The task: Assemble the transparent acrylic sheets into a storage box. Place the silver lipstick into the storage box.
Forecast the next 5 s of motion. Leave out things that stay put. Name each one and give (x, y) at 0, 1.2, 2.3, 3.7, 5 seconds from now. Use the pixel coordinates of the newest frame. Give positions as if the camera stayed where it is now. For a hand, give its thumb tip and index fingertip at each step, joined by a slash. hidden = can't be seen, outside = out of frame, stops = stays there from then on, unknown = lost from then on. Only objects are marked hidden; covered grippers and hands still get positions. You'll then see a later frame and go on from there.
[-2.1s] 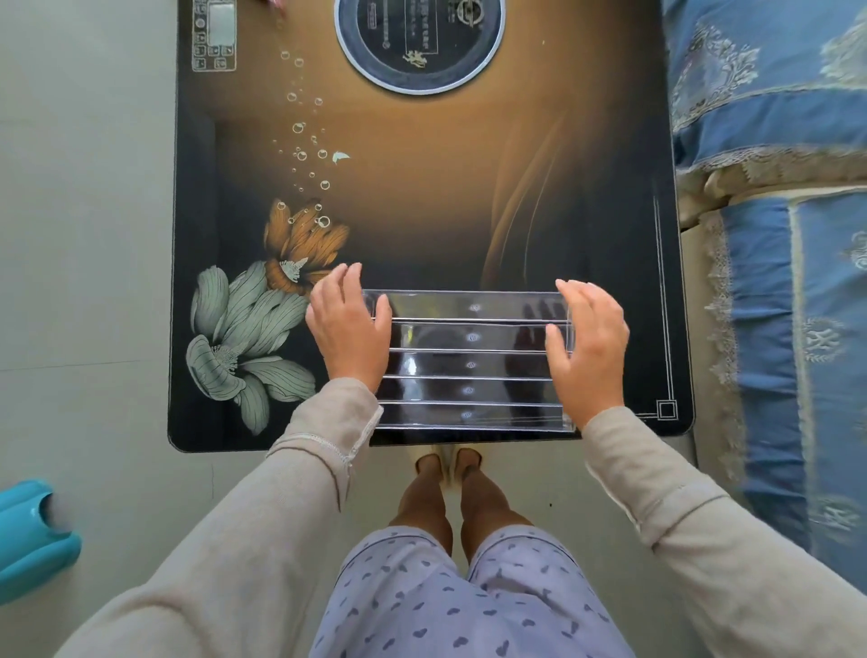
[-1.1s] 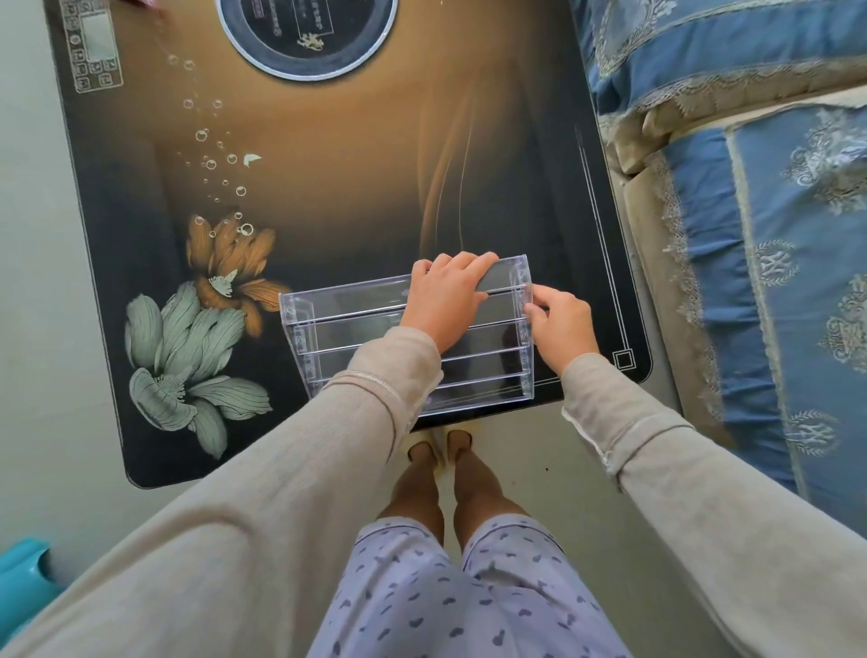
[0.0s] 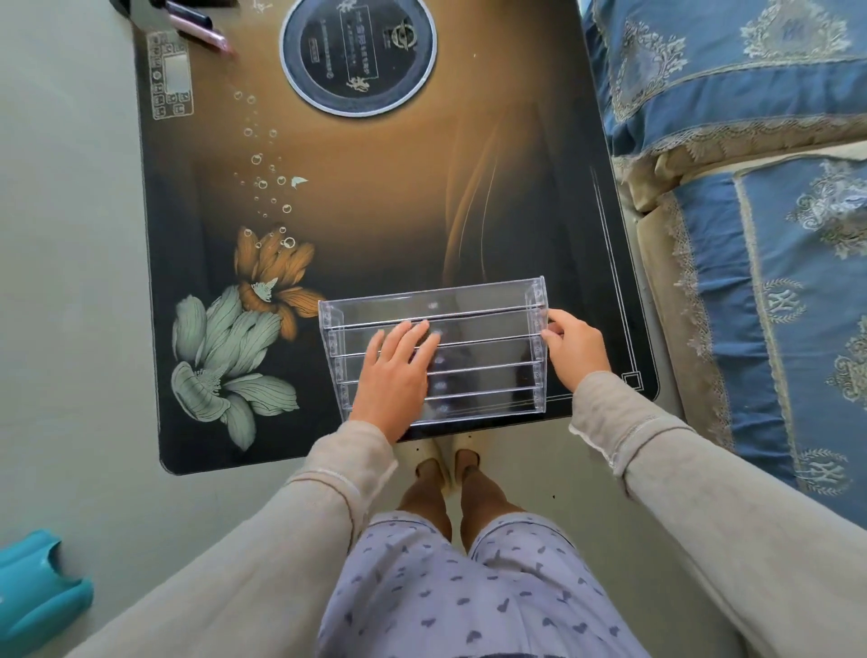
clear acrylic tiered storage box: (438, 353) (412, 356) stops
left hand: (424, 372)/(431, 332) (296, 551)/(304, 538) outside outside outside
right hand: (543, 327)/(538, 312) (536, 453)/(525, 451) (336, 510)/(339, 512) outside outside

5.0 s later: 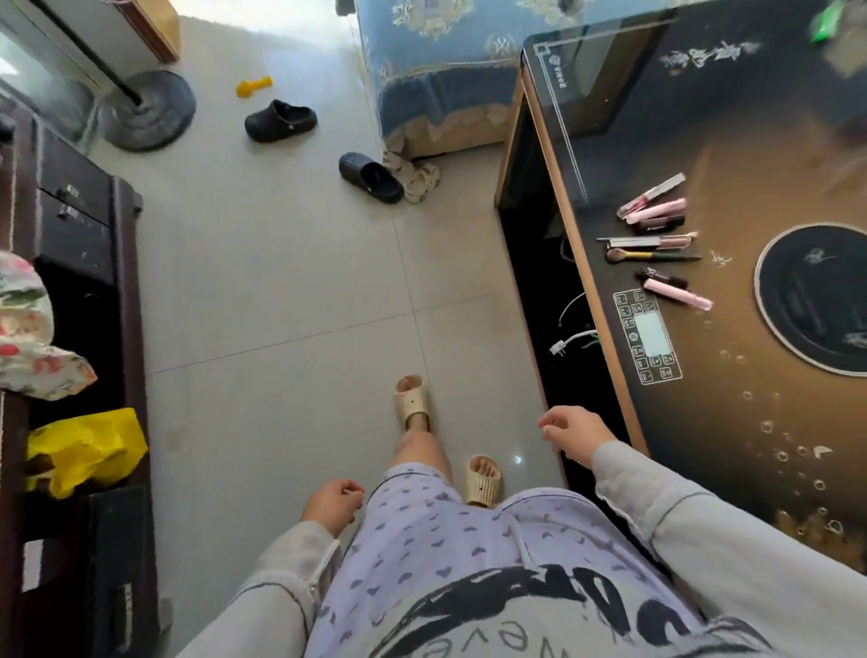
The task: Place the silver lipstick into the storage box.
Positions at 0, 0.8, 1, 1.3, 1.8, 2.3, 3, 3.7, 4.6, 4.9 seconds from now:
silver lipstick with red base: (652, 195) (652, 195) (652, 195) (652, 195) (652, 195) (656, 193) (623, 199) (543, 173) (581, 374) (597, 467)
silver lipstick with nude base: (653, 243) (653, 243) (653, 243) (653, 243) (653, 243) (653, 243) (661, 243) (563, 363) (416, 543) (400, 647)
left hand: (354, 499)/(366, 496) (431, 232)/(440, 240) (442, 244)/(442, 257) (481, 216)/(480, 230) (580, 194)/(571, 207) (655, 195)/(643, 192) (628, 199)/(621, 198) (534, 167)/(535, 166) (575, 360)/(579, 363) (589, 447)/(598, 453)
right hand: (550, 429)/(541, 428) (530, 415)/(519, 414) (557, 385)/(543, 384) (602, 351)/(595, 342) (623, 324)/(609, 317) (668, 250)/(662, 247) (674, 232)/(661, 245) (555, 362)/(555, 359) (422, 540)/(420, 535) (409, 650)/(409, 644)

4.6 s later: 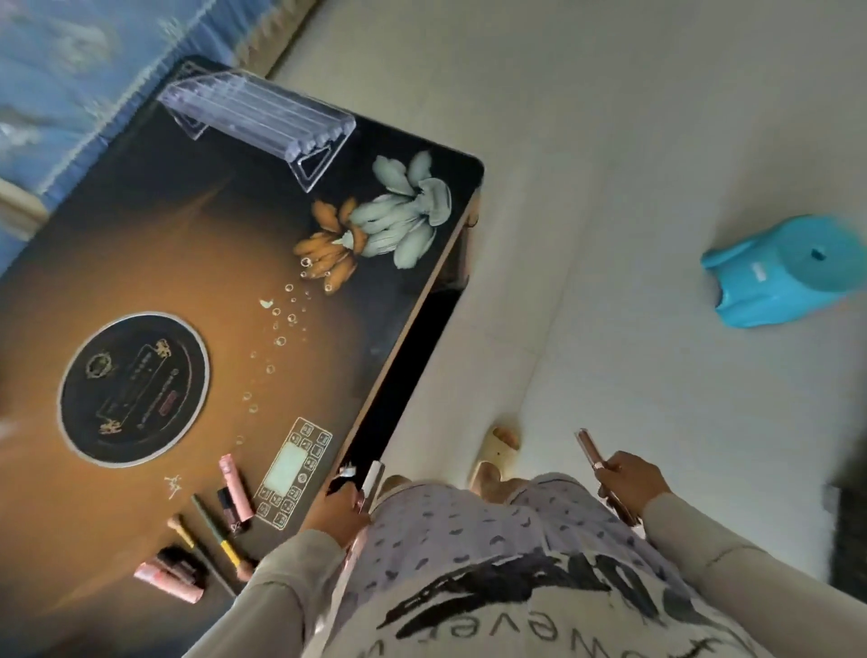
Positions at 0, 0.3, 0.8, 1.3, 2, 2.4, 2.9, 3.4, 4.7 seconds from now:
silver lipstick with red base: (367, 495) (417, 420) (477, 254) (488, 168) (503, 141) (446, 91) (402, 54) (415, 31) (334, 51)
silver lipstick with nude base: (604, 475) (657, 418) (669, 337) (681, 212) (636, 35) outside outside outside (207, 0)
left hand: (362, 514)/(360, 506) (411, 436)/(411, 431) (469, 264)/(467, 257) (485, 174)/(476, 178) (507, 147)/(506, 142) (449, 97)/(447, 95) (410, 58)/(408, 54) (421, 29)/(424, 26) (339, 46)/(340, 38)
right hand: (598, 473)/(598, 478) (653, 409)/(652, 414) (669, 327)/(664, 339) (682, 200)/(679, 215) (639, 33)/(644, 25) outside outside outside outside

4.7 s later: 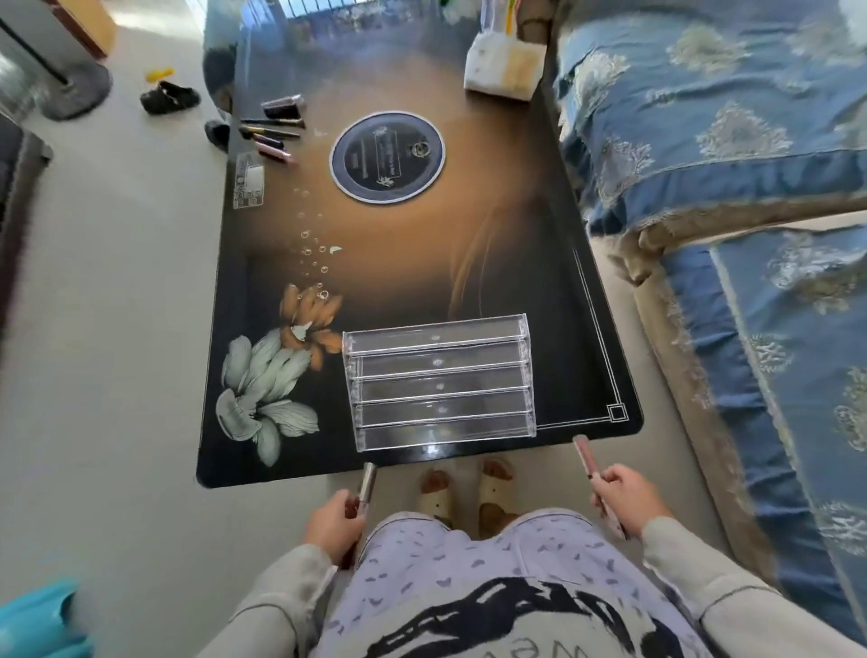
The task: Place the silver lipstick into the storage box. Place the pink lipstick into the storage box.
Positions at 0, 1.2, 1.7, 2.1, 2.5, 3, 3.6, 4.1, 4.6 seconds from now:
silver lipstick with red base: (364, 495) (381, 316) (381, 321) (386, 327) stops
silver lipstick with nude base: (599, 484) (491, 317) stops
left hand: (365, 508)/(363, 516) (382, 332)/(384, 320) (384, 336)/(393, 330) (389, 338)/(397, 336) (393, 339)/(399, 337) (392, 336)/(397, 338) (375, 354)/(376, 324) (359, 537)/(373, 543) (354, 593)/(361, 584)
right hand: (591, 481)/(592, 492) (475, 324)/(494, 306) (483, 322)/(478, 313) (474, 324)/(477, 317) (475, 326)/(476, 320) (477, 326)/(480, 319) (488, 335)/(485, 313) (535, 502)/(531, 505) (534, 478)/(533, 487)

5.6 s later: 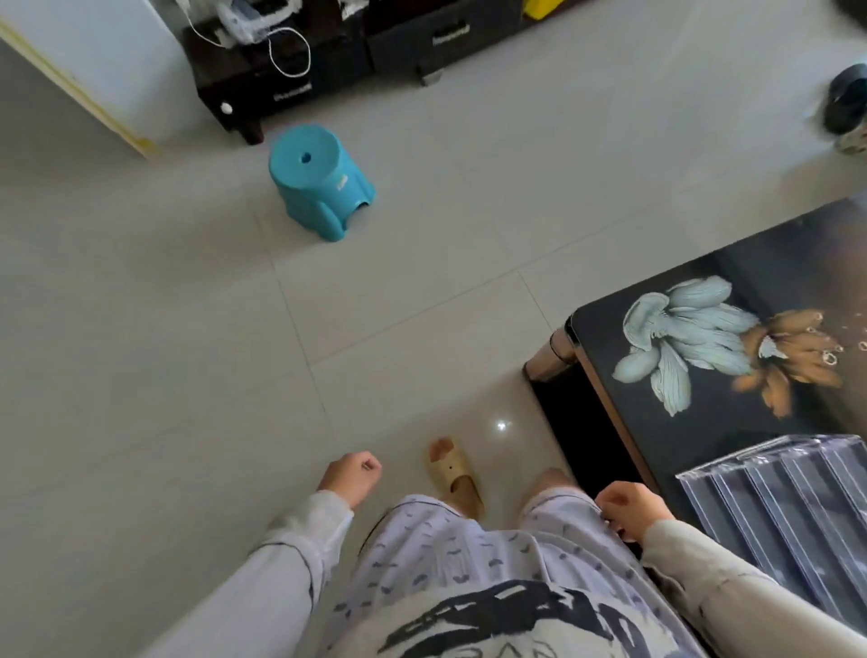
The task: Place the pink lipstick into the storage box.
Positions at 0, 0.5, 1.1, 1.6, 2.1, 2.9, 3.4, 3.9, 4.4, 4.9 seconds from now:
left hand: (370, 469)/(377, 476) (355, 342)/(361, 338) (392, 209)/(398, 207) (499, 52)/(507, 40) (587, 39)/(598, 34) outside outside outside outside outside
right hand: (608, 507)/(599, 513) (548, 386)/(542, 391) (559, 221)/(547, 217) (577, 198)/(566, 204) (685, 161)/(674, 158) (827, 115)/(832, 96) (835, 97)/(841, 86) outside outside outside

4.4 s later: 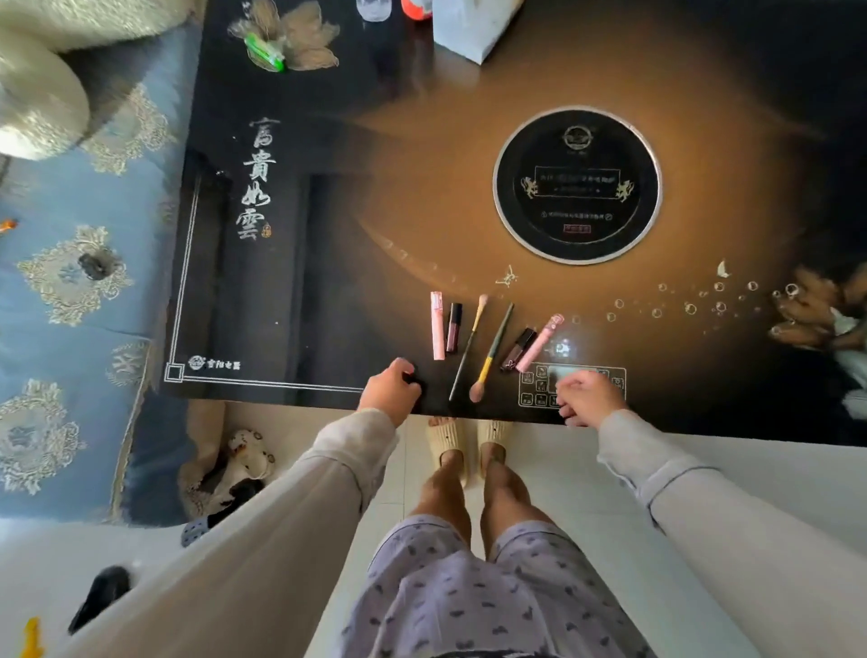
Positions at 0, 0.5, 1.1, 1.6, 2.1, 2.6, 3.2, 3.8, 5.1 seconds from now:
pink lipstick tube: (438, 326) (437, 316) (409, 385) (361, 480) (494, 431) (643, 507) outside outside outside
pink lipstick tube: (539, 343) (541, 343) (569, 412) (623, 519) (664, 651) outside outside outside outside
left hand: (410, 383)/(410, 370) (434, 311)/(424, 317) (416, 381)/(407, 372) (377, 467)/(365, 469) (507, 437)/(505, 415) (658, 519)/(654, 507) outside outside outside
right hand: (561, 392)/(553, 396) (538, 337)/(538, 352) (556, 406)/(563, 409) (611, 513)/(626, 530) (645, 637)/outside outside outside outside outside

